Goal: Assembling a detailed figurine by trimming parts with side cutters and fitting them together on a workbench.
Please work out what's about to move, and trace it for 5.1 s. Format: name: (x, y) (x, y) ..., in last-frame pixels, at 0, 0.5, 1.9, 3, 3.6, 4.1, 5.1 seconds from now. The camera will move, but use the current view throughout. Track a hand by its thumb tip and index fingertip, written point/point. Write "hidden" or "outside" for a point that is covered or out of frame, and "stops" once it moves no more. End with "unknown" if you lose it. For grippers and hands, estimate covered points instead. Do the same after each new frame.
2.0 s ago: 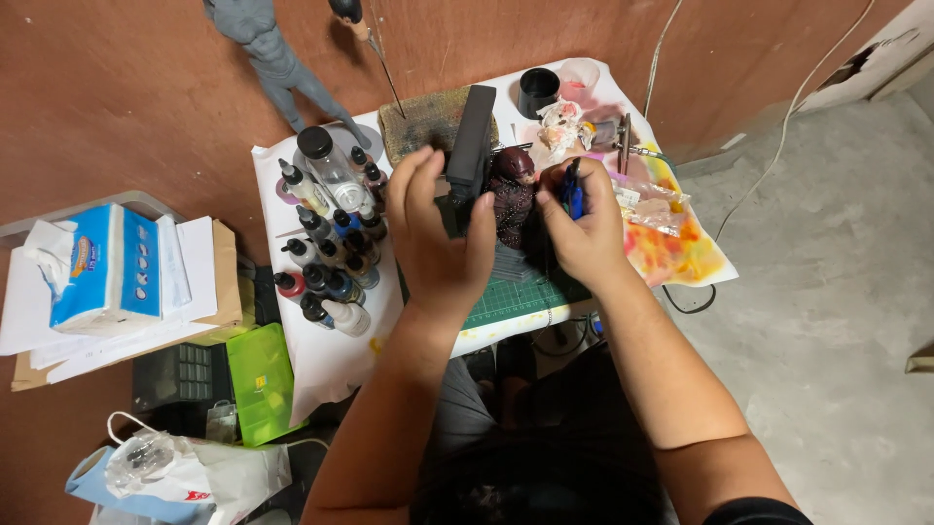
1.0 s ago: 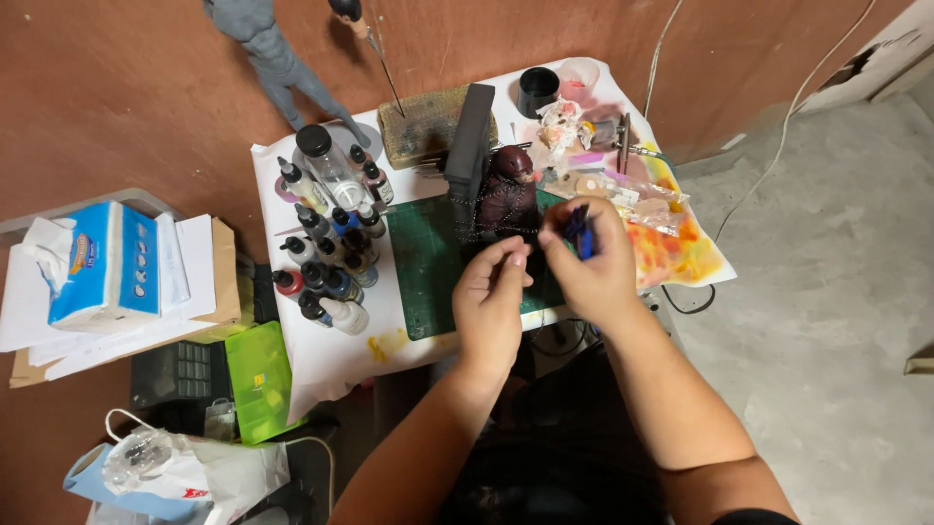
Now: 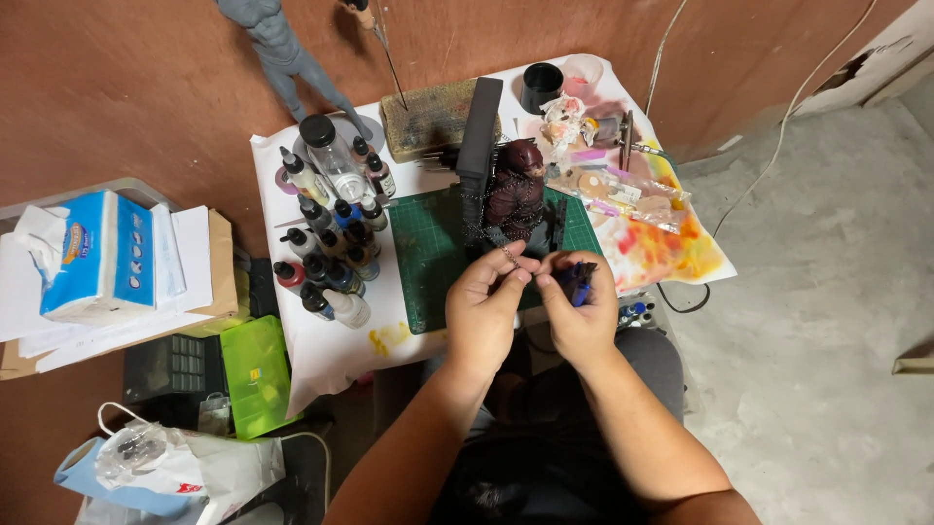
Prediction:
blue-handled side cutters: (579, 283) (568, 287) (554, 280) (560, 277) (567, 286) (567, 288) (560, 268)
left hand: (525, 272)/(522, 241) (521, 273)/(520, 243) (514, 271)/(520, 247) (508, 261)/(507, 252) (515, 257)/(523, 250) (517, 261)/(526, 255) (515, 248)/(517, 245)
right hand: (543, 273)/(560, 266) (554, 293)/(550, 272) (547, 289)/(535, 273) (562, 283)/(549, 289) (567, 282)/(557, 304) (573, 277)/(552, 296) (557, 281)/(559, 250)

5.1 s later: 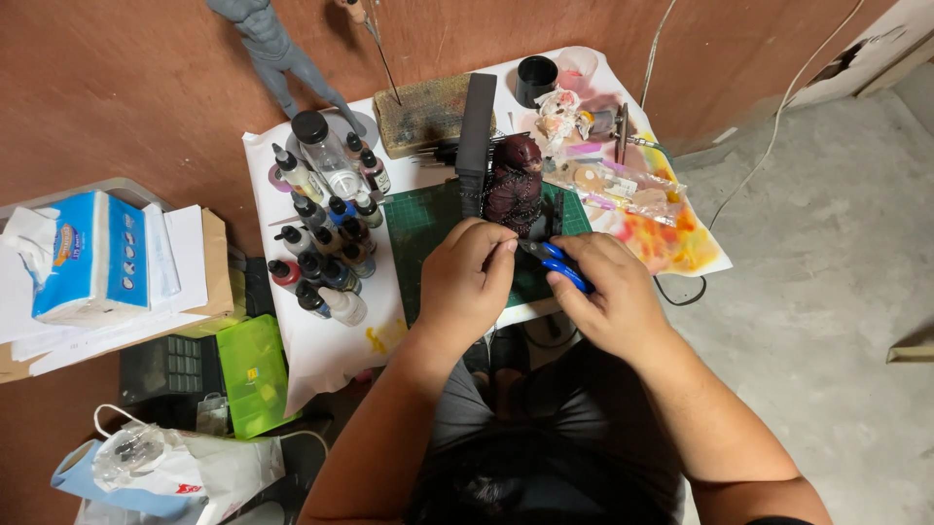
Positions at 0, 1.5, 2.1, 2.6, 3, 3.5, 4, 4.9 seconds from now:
blue-handled side cutters: (555, 261) (570, 229) (568, 224) (560, 223) (563, 232) (553, 246) (544, 237) (535, 237)
thin metal chain: (515, 238) (525, 218) (525, 218) (525, 218) (525, 218) (525, 218) (525, 218) hidden
left hand: (509, 242)/(511, 239) (488, 161)/(500, 139) (494, 168)/(504, 142) (492, 164)/(505, 143) (492, 164)/(506, 144) (491, 163)/(506, 144) (492, 163)/(506, 143) (557, 166)/(533, 190)
right hand: (552, 275)/(553, 243) (566, 239)/(563, 220) (566, 231)/(557, 220) (570, 230)/(552, 238) (569, 228)/(547, 235) (560, 234)/(543, 238) (550, 243)/(534, 241) (532, 245)/(530, 229)

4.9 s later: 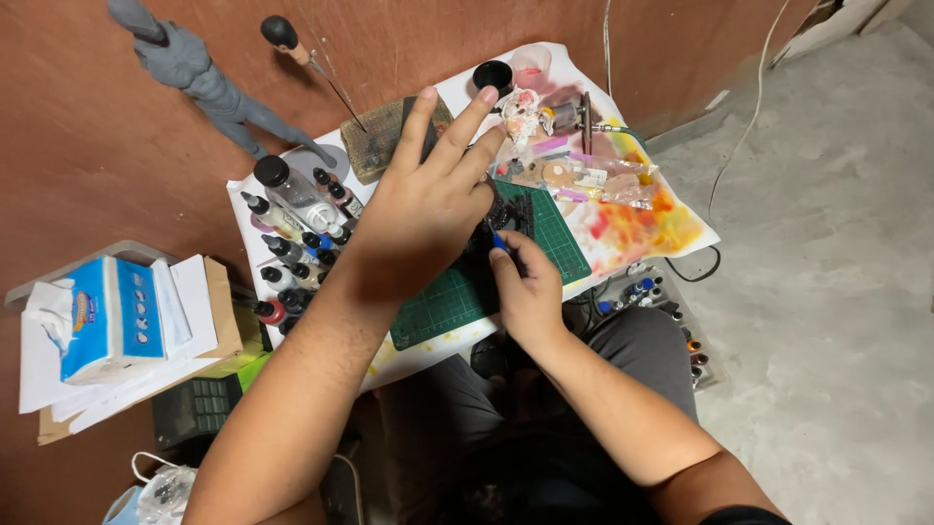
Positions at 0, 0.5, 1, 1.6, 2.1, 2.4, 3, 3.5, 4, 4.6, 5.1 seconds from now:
left hand: (485, 180)/(470, 205) (475, 179)/(468, 207) (476, 173)/(469, 206) (482, 175)/(477, 195) (484, 179)/(482, 195) (480, 178)/(480, 193) (485, 171)/(482, 186) (483, 173)/(482, 188) (482, 177)/(483, 185) stops
right hand: (497, 252)/(494, 237) (491, 251)/(490, 236) (490, 250)/(482, 243) (484, 250)/(477, 253) (486, 249)/(481, 263) stops

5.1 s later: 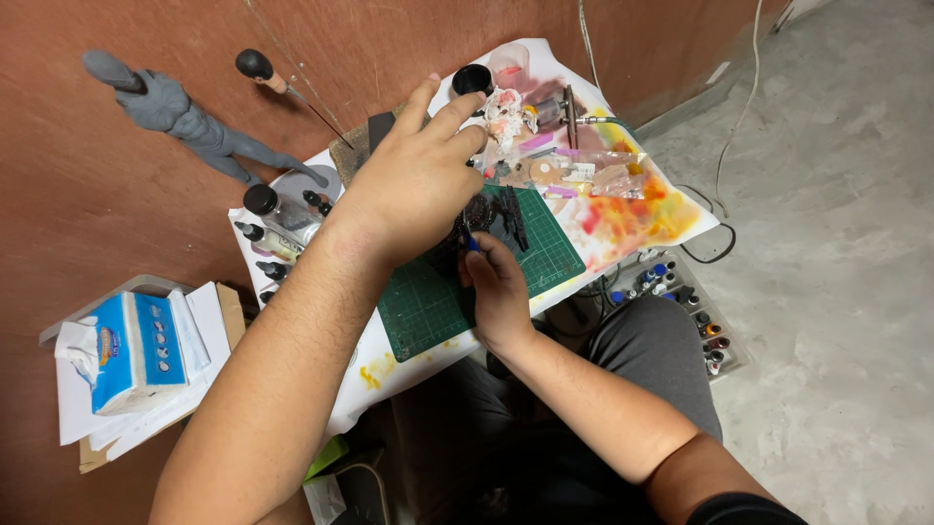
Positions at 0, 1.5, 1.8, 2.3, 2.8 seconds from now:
left hand: (466, 179)/(461, 192) (461, 277)/(457, 268) (470, 272)/(470, 252) (473, 259)/(482, 248) (476, 268)/(484, 250)
right hand: (473, 255)/(467, 273) (480, 252)/(467, 240) (487, 247)/(476, 234) stops

